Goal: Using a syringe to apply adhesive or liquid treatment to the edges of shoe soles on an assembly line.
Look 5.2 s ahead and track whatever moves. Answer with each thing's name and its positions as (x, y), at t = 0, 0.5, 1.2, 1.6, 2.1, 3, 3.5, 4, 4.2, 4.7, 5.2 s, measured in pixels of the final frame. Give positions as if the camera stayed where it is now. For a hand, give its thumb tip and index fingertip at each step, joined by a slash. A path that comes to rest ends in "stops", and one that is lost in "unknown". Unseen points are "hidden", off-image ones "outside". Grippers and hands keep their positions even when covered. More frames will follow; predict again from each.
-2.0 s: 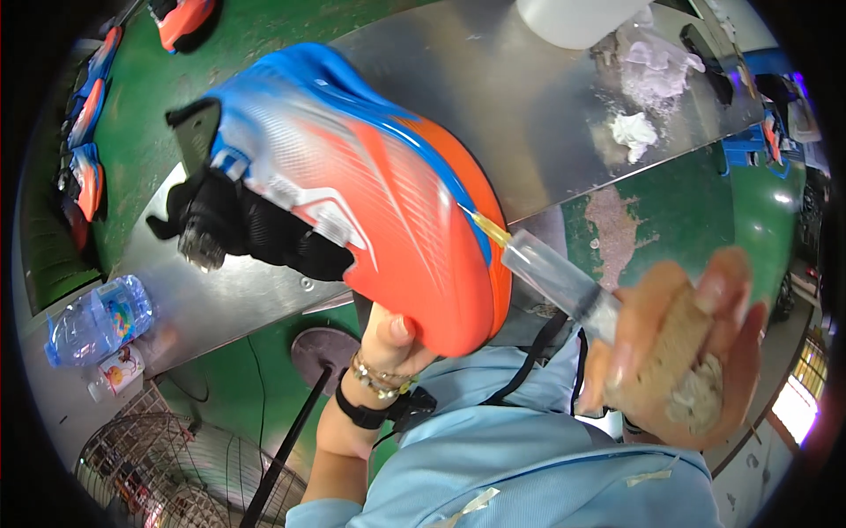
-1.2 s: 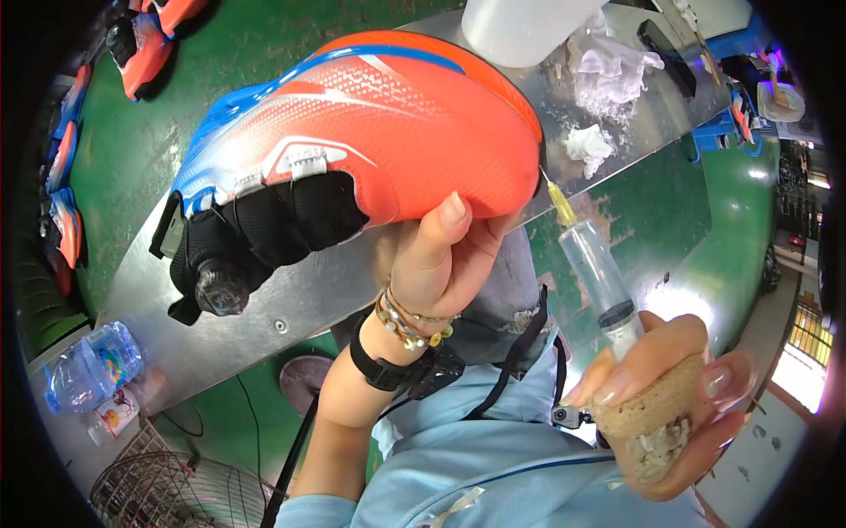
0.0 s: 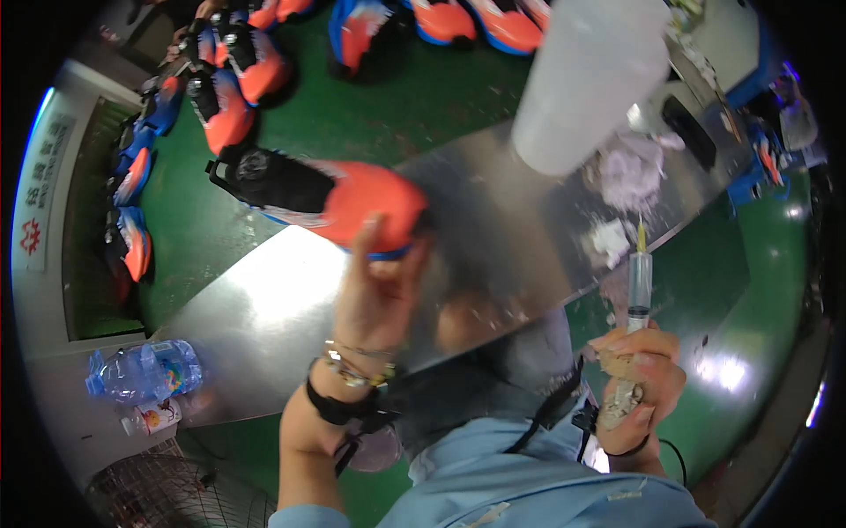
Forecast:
syringe with yellow needle and tan sponge: (638, 306) (655, 246) (670, 250) (666, 247) (691, 399) (664, 375) (570, 315) (541, 336) (547, 339) (551, 339) (527, 301)
coral and blue sneaker: (324, 198) (146, 205) stops
coral and blue sneaker: (221, 108) (221, 108) (264, 238) (353, 377) (452, 483) (550, 419) (443, 272) (398, 268) (374, 274) (362, 296) (360, 284)
left hand: (362, 216)/(400, 214) (183, 173)/(211, 176) (239, 318)/(258, 297) (279, 433)/(274, 413) (422, 405)/(317, 255) (482, 425)/(378, 163) (346, 229)/(266, 112) (263, 150)/(230, 94) (245, 145)/(229, 100) (227, 176)/(224, 149) (233, 290)/(224, 271)
right hand: (645, 410)/(639, 356) (670, 276)/(662, 244) (694, 262)/(677, 232) (690, 244)/(668, 225) (787, 432)/(745, 435) (791, 389)/(730, 449) (699, 303)/(625, 346) (629, 327)/(572, 350) (632, 332)/(576, 351) (625, 330)/(581, 349) (596, 302)/(534, 313)

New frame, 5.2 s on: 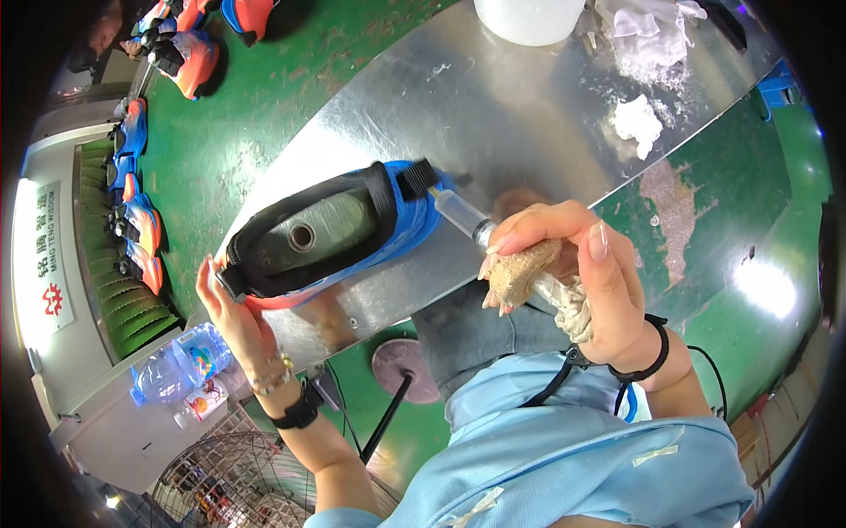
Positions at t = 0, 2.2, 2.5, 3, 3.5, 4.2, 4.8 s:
syringe with yellow needle and tan sponge: (486, 234) (663, 368) (671, 354) (645, 343) (623, 337) (705, 162) (701, 132)
coral and blue sneaker: (330, 235) (428, 271) (433, 253) (405, 235) (450, 191) (167, 198) (142, 222)
coral and blue sneaker: (188, 59) (188, 59) (188, 59) (188, 59) (188, 59) (188, 59) (168, 72)
left hand: (212, 279)/(205, 262) (484, 309)/(529, 216) (501, 279)/(534, 190) (476, 200)/(508, 159) (470, 172)/(514, 157) (174, 216)/(187, 202) (178, 89)/(191, 90)
right hand: (599, 225)/(506, 247) (772, 449)/(710, 460) (769, 447)/(710, 442) (724, 484)/(667, 450) (687, 462)/(626, 429) (757, 232)/(724, 178) (747, 149)/(718, 120)

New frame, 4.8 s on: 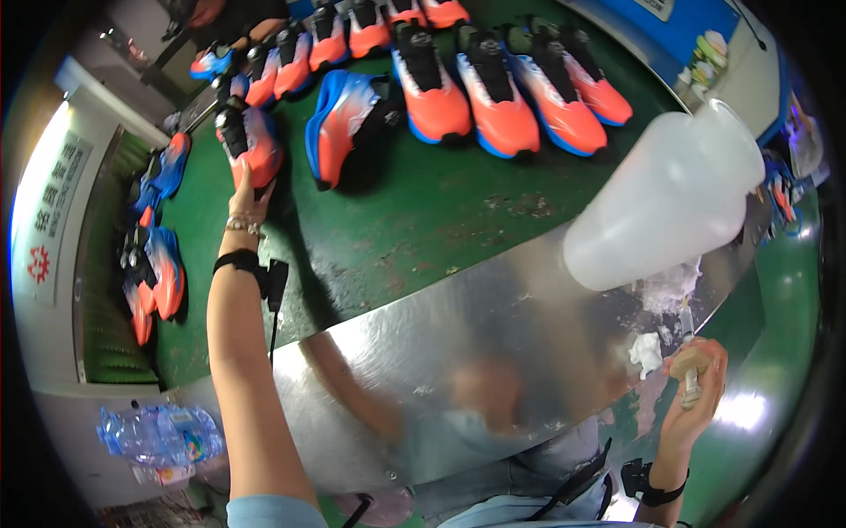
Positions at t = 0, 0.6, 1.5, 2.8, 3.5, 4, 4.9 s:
syringe with yellow needle and tan sponge: (689, 351) (716, 342) outside (587, 470) (553, 473) (565, 469) (537, 436)
coral and blue sneaker: (251, 143) (352, 439) outside (517, 508) (402, 419) (373, 401) (381, 392)
left hand: (248, 161)/(256, 165) (327, 515)/(335, 495) outside/(473, 512) (304, 512)/(284, 291) (223, 338)/(264, 297) (230, 296)/(260, 286) (273, 445)/(284, 432)
right hand: (719, 361)/(704, 341) (738, 352)/(722, 320) unknown

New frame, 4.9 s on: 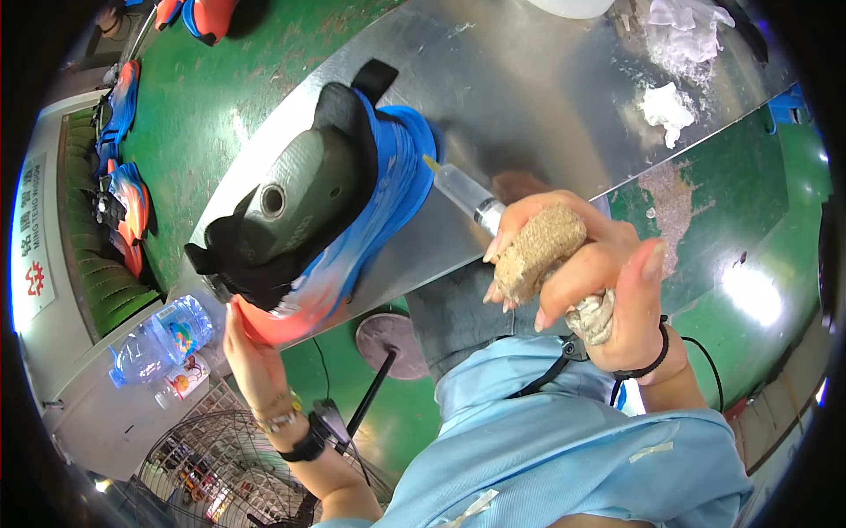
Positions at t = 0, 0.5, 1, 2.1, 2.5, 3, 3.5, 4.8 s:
syringe with yellow needle and tan sponge: (489, 214) (488, 245) (520, 304) (696, 350) (694, 341) (672, 333) (662, 322) (752, 142)
coral and blue sneaker: (317, 211) (369, 251) (377, 253) (462, 205) (462, 173) (475, 131) (478, 106) (129, 179)
left hand: (228, 314)/(239, 295) (384, 384)/(383, 326) (417, 387)/(414, 309) (493, 274)/(542, 181) (498, 225)/(550, 142) (557, 139)/(572, 132) (556, 114)/(575, 112) (189, 58)/(189, 70)
right hand: (627, 238)/(549, 317) (645, 249)/(548, 331) (714, 304)/(578, 385) (780, 444)/(706, 482) (736, 483)/(666, 483) (692, 499)/(617, 463) (679, 482)/(615, 435) (779, 180)/(744, 142)

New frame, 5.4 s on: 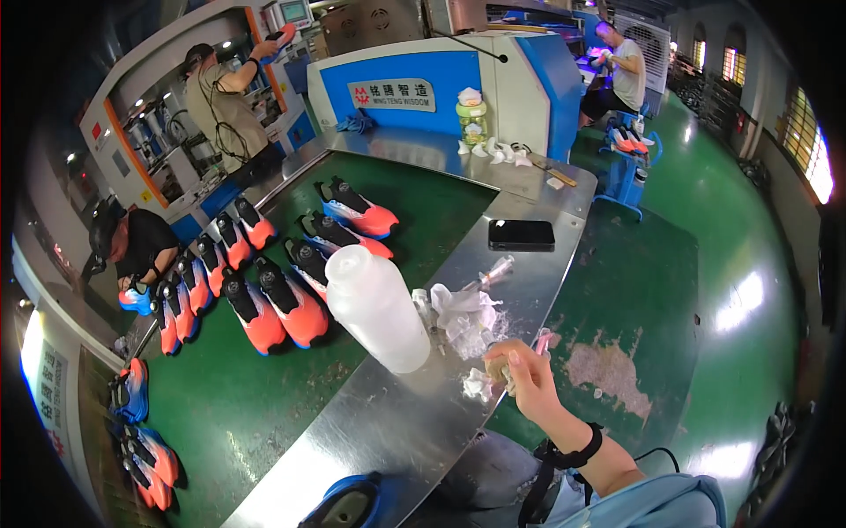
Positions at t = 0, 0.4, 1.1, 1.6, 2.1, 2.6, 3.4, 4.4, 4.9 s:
syringe with yellow needle and tan sponge: (502, 363) (503, 383) (430, 480) (406, 465) (385, 463) (408, 476) (403, 459) (402, 484) (434, 505)
coral and blue sneaker: (344, 506) (321, 507) (277, 494) (278, 468) (299, 472) (303, 487) (319, 474) (363, 503) (366, 506)
left hand: (214, 428)/(207, 404) (259, 511)/(228, 465) (351, 520)/(291, 449) (284, 503)/(250, 428) (211, 461)/(207, 414) (194, 438)/(211, 424) (221, 447)/(238, 446) outside outside
right hand: (509, 353)/(491, 357) (530, 366)/(490, 374) (487, 432)/(493, 511) (460, 412)/(464, 491) (454, 413)/(423, 479) (454, 443)/(442, 490) (443, 441)/(422, 470) (436, 450)/(410, 466) (468, 474)/(446, 490)

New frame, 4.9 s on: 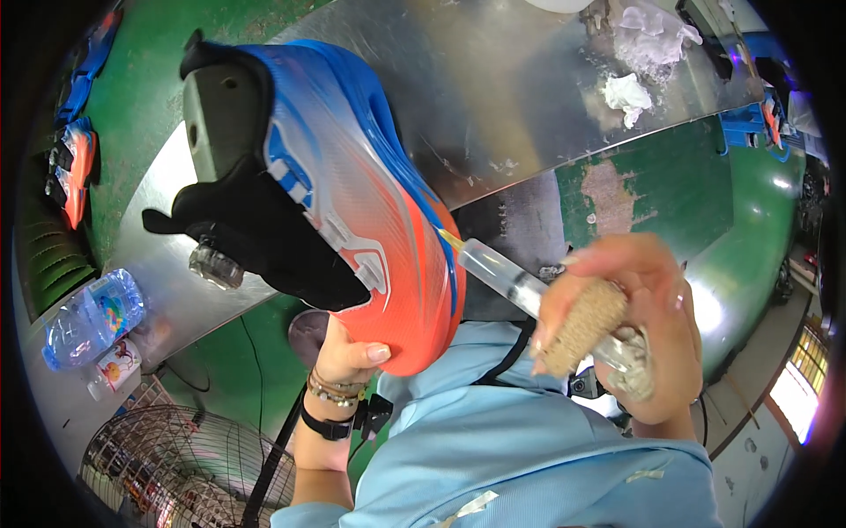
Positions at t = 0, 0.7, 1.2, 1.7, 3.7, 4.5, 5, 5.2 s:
syringe with yellow needle and tan sponge: (526, 290) (656, 285) (669, 253) (662, 238) (703, 129) hidden hidden (801, 213)
coral and blue sneaker: (330, 211) (403, 155) (405, 113) (405, 32) (82, 134) stops
left hand: (383, 354)/(398, 287) (479, 242)/(508, 156) (485, 167)/(517, 105) (502, 54)/(526, 59) (231, 200)/(279, 170) unknown
right hand: (688, 277)/(565, 262) (790, 333)/(744, 341) (792, 377)/(750, 302) (769, 397)/(743, 328) (701, 162)/(698, 121) unknown

